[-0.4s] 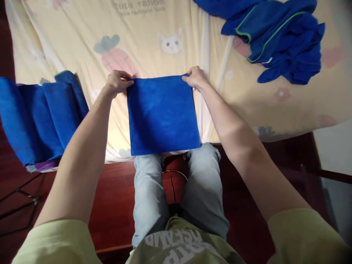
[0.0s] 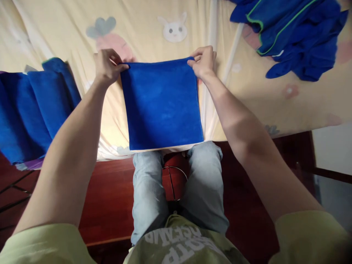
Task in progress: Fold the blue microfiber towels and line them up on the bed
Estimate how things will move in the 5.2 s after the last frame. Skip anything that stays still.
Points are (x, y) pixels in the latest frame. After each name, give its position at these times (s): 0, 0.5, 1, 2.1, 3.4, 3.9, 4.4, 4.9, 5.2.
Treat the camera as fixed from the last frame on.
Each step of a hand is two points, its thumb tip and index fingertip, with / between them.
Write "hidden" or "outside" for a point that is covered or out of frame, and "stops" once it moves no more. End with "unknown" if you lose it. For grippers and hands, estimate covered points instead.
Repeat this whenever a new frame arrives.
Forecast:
left hand: (133, 63)/(121, 63) (150, 78)/(145, 63) (155, 111)/(152, 93) (138, 143)/(139, 133) (129, 134)/(132, 131) (131, 132)/(128, 133) (130, 134)/(127, 130) (149, 148)/(148, 129) (147, 144)/(147, 126)

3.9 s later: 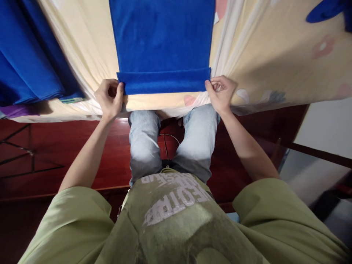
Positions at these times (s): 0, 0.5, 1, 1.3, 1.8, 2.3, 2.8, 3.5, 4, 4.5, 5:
plain blue microfiber towel: (163, 45) (164, 45) (163, 44) (163, 41) (162, 52) (164, 58) (166, 60) (166, 61) (166, 61) (165, 61) (164, 68)
left hand: (122, 82)/(119, 86) (121, 83)/(117, 82) (145, 104)/(143, 81) (142, 99)/(141, 77) (134, 98)/(137, 84) (127, 92)/(126, 86) (120, 84)/(119, 88) (125, 85)/(121, 90) (130, 91)/(128, 76) (134, 92)/(129, 73) (121, 83)/(120, 82)
right hand: (206, 79)/(207, 84) (204, 82)/(207, 85) (192, 99)/(190, 78) (195, 94)/(190, 75) (202, 94)/(193, 81) (204, 94)/(201, 86) (212, 87)/(207, 89) (208, 86)/(209, 97) (203, 91)/(201, 78) (203, 96)/(200, 74) (209, 89)/(206, 80)

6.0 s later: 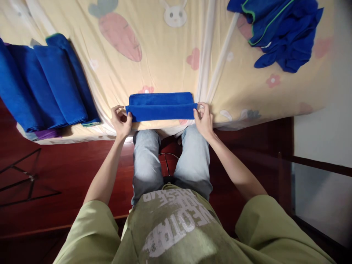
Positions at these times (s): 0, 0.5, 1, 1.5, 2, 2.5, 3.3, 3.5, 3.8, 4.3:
plain blue microfiber towel: (162, 107) (162, 108) (162, 108) (162, 107) (161, 100) (161, 92) (166, 94) (143, 106) (88, 100) (64, 93)
left hand: (131, 111)/(124, 108) (132, 113)/(126, 110) (133, 114)/(135, 114) (142, 122)/(137, 112) (133, 107)/(128, 101) unknown
right hand: (195, 109)/(196, 103) (194, 110)/(195, 104) (194, 112)/(187, 106) (190, 119)/(187, 105) (192, 102)/(192, 95) (192, 91)/(194, 85) (188, 91)/(184, 88) (158, 80)/(151, 78) (44, 49)/(51, 58) (69, 68)/(38, 59)

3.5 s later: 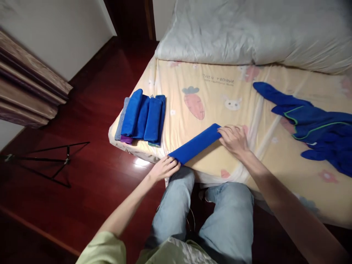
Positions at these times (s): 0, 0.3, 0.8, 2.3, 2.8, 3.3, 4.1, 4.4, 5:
plain blue microfiber towel: (195, 145) (158, 126) (147, 117) (143, 111) stops
blue towel with green trim: (313, 123) (313, 123) (313, 123) (313, 123) (323, 114) (301, 138) (288, 244) outside outside
left hand: (174, 164)/(180, 163) (149, 155)/(157, 149) (148, 146)/(152, 136) unknown
right hand: (221, 135)/(215, 131) (168, 101)/(164, 104) (166, 109)/(156, 102) (298, 161)/(306, 151) (296, 128)/(300, 124) (271, 170)/(265, 164) outside outside unknown

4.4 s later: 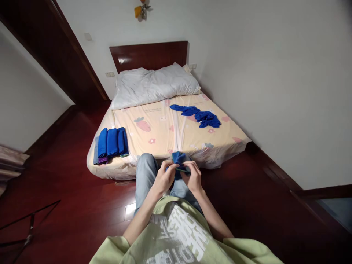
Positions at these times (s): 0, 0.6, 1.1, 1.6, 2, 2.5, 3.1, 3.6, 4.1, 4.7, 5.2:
blue towel with green trim: (179, 161) (182, 151) (185, 126) (193, 132) (191, 123) (189, 126) (182, 128) (162, 118) (161, 116) (161, 117) (162, 130)
left hand: (172, 168)/(179, 164) (156, 117)/(161, 117) (153, 101)/(155, 104) (159, 120)/(162, 121) (155, 119)/(156, 120) (153, 142)/(153, 142) (135, 127)/(137, 128) (116, 101)/(115, 101) (108, 96)/(110, 96) (117, 101)/(116, 103) (135, 118)/(133, 117)
right hand: (183, 169)/(181, 167) (214, 147)/(211, 145) (233, 120)/(231, 118) (231, 107)/(226, 106) (228, 87)/(229, 94) (222, 76)/(227, 84) (234, 86)/(237, 90) (223, 99)/(227, 101) (217, 92)/(219, 93) (204, 94)/(204, 94) (178, 114)/(180, 110)

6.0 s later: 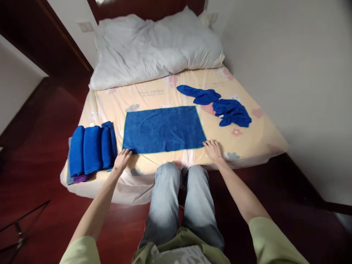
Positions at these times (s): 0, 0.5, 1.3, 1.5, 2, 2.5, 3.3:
blue towel with green trim: (163, 130) (167, 134) (167, 136) stops
left hand: (128, 157)/(134, 153) (128, 164)/(133, 164) (139, 155)/(136, 147) (139, 156)/(135, 148) (135, 161)/(130, 152) (135, 162)/(130, 154) (153, 174)/(149, 161)
right hand: (207, 146)/(203, 144) (214, 150)/(212, 150) (198, 145)/(201, 137) (198, 147)/(202, 139) (204, 147)/(210, 140) (204, 147)/(209, 141) (198, 166)/(203, 157)

